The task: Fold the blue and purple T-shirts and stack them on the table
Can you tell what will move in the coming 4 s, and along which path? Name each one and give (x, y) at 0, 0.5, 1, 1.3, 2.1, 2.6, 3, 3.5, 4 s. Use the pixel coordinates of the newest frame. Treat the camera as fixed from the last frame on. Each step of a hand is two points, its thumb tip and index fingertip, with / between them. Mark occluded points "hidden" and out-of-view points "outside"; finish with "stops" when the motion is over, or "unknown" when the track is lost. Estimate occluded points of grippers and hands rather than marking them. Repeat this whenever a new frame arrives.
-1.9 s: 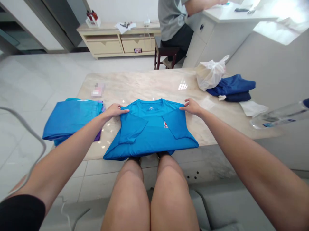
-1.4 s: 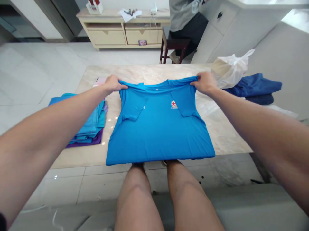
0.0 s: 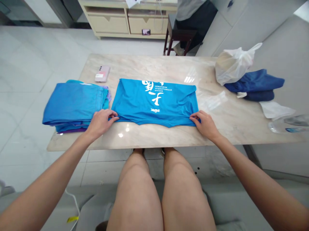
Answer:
bright blue T-shirt with white calligraphy: (156, 103) (157, 109) (157, 109) (157, 109) (157, 109) (157, 109) (158, 108) (159, 105) (162, 112)
left hand: (118, 117)/(117, 117) (142, 216)/(149, 200) outside/(120, 208) outside outside outside outside (201, 127)/(189, 118) (201, 138)/(196, 136)
right hand: (190, 117)/(189, 118) (193, 218)/(182, 183) outside/(207, 212) outside outside (194, 188)/(190, 170) (188, 127)/(185, 121) (223, 122)/(218, 122) (209, 117)/(204, 128)

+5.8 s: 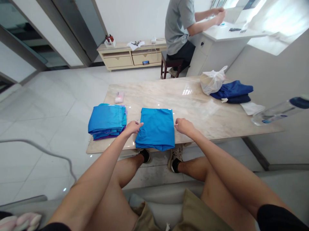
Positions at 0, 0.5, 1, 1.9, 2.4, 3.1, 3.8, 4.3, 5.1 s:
bright blue T-shirt with white calligraphy: (156, 129) (156, 127) (154, 117) (159, 128) (172, 123) (221, 115) (227, 124) stops
left hand: (145, 124)/(140, 127) (148, 123)/(142, 126) (139, 112)/(135, 114) (135, 122)/(134, 124) (143, 118)/(140, 120) (159, 121)/(155, 121) (138, 169)/(142, 166) (146, 169)/(150, 166) (156, 179)/(161, 167)
right hand: (176, 125)/(176, 124) (170, 126)/(175, 129) (173, 110)/(174, 111) (173, 116)/(175, 118) (183, 116)/(187, 119) (216, 130)/(222, 133) (177, 153)/(182, 148) (173, 158)/(175, 154) (180, 163)/(176, 161)

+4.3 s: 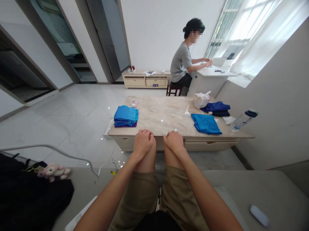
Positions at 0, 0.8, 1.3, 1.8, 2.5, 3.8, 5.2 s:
left hand: (151, 136)/(153, 137) (156, 142)/(159, 137) (151, 141)/(153, 136) (150, 142)/(153, 136) (150, 142)/(152, 136) (148, 142)/(151, 136) (128, 109)/(127, 110)
right hand: (167, 137)/(169, 138) (170, 137)/(169, 138) (170, 136)/(169, 136) (170, 137)/(169, 136) (169, 137)/(169, 136) (170, 136)/(170, 138) (168, 126)/(168, 125)

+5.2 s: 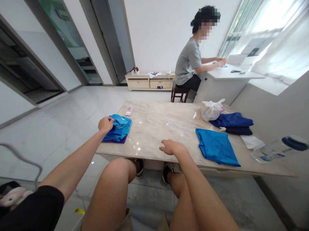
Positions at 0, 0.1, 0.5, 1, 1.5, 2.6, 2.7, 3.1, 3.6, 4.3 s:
blue gradient Yantai Marathon T-shirt: (117, 126) (119, 125) (163, 128) (152, 133) (144, 138) (150, 148) (150, 151) (157, 114) (156, 138) (152, 141)
left hand: (114, 120)/(114, 121) (118, 113)/(118, 114) (152, 120)/(149, 122) (146, 121)/(147, 126) (144, 124)/(145, 128) (137, 128)/(133, 130) (138, 136)/(133, 136) (121, 71)/(120, 80) (135, 124)/(130, 127) (158, 138)/(159, 128)

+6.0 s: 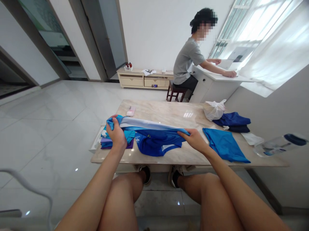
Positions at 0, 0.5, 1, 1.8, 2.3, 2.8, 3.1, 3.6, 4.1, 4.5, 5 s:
blue gradient Yantai Marathon T-shirt: (154, 137) (162, 144) (172, 134) (188, 169) (197, 88) (170, 130) (168, 126) (169, 122) (170, 131) (170, 130) (172, 145)
right hand: (178, 132)/(182, 138) (179, 155)/(182, 154) (218, 123)/(207, 115) (266, 130)/(261, 130) (227, 116)/(223, 105) (189, 145)/(187, 139) (178, 132)/(180, 126) (193, 139)/(190, 137) (192, 155)/(192, 150) (198, 153)/(194, 151) (210, 160)/(206, 158)

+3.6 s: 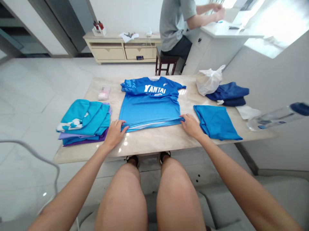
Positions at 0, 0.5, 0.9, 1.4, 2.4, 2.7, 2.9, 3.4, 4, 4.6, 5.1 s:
blue gradient Yantai Marathon T-shirt: (152, 104) (151, 115) (151, 114) (152, 133) (155, 123) (155, 129) (155, 135) (158, 144) (158, 145) (161, 142) (161, 143)
left hand: (129, 128)/(127, 125) (122, 144)/(120, 137) (115, 143)/(117, 142) (115, 161)/(115, 159) (136, 106)/(133, 100) (134, 128)/(130, 119) (133, 138)/(129, 131) (130, 150)/(130, 140) (127, 147)/(126, 135) (130, 138)/(123, 129) (137, 141)/(126, 128)
right hand: (181, 121)/(178, 118) (178, 140)/(180, 134) (185, 137)/(181, 135) (198, 144)/(194, 142) (166, 107)/(170, 101) (171, 127)/(173, 118) (173, 137)/(175, 127) (189, 132)/(186, 129) (188, 130)/(192, 130) (192, 119)/(193, 120) (194, 124)/(195, 125)

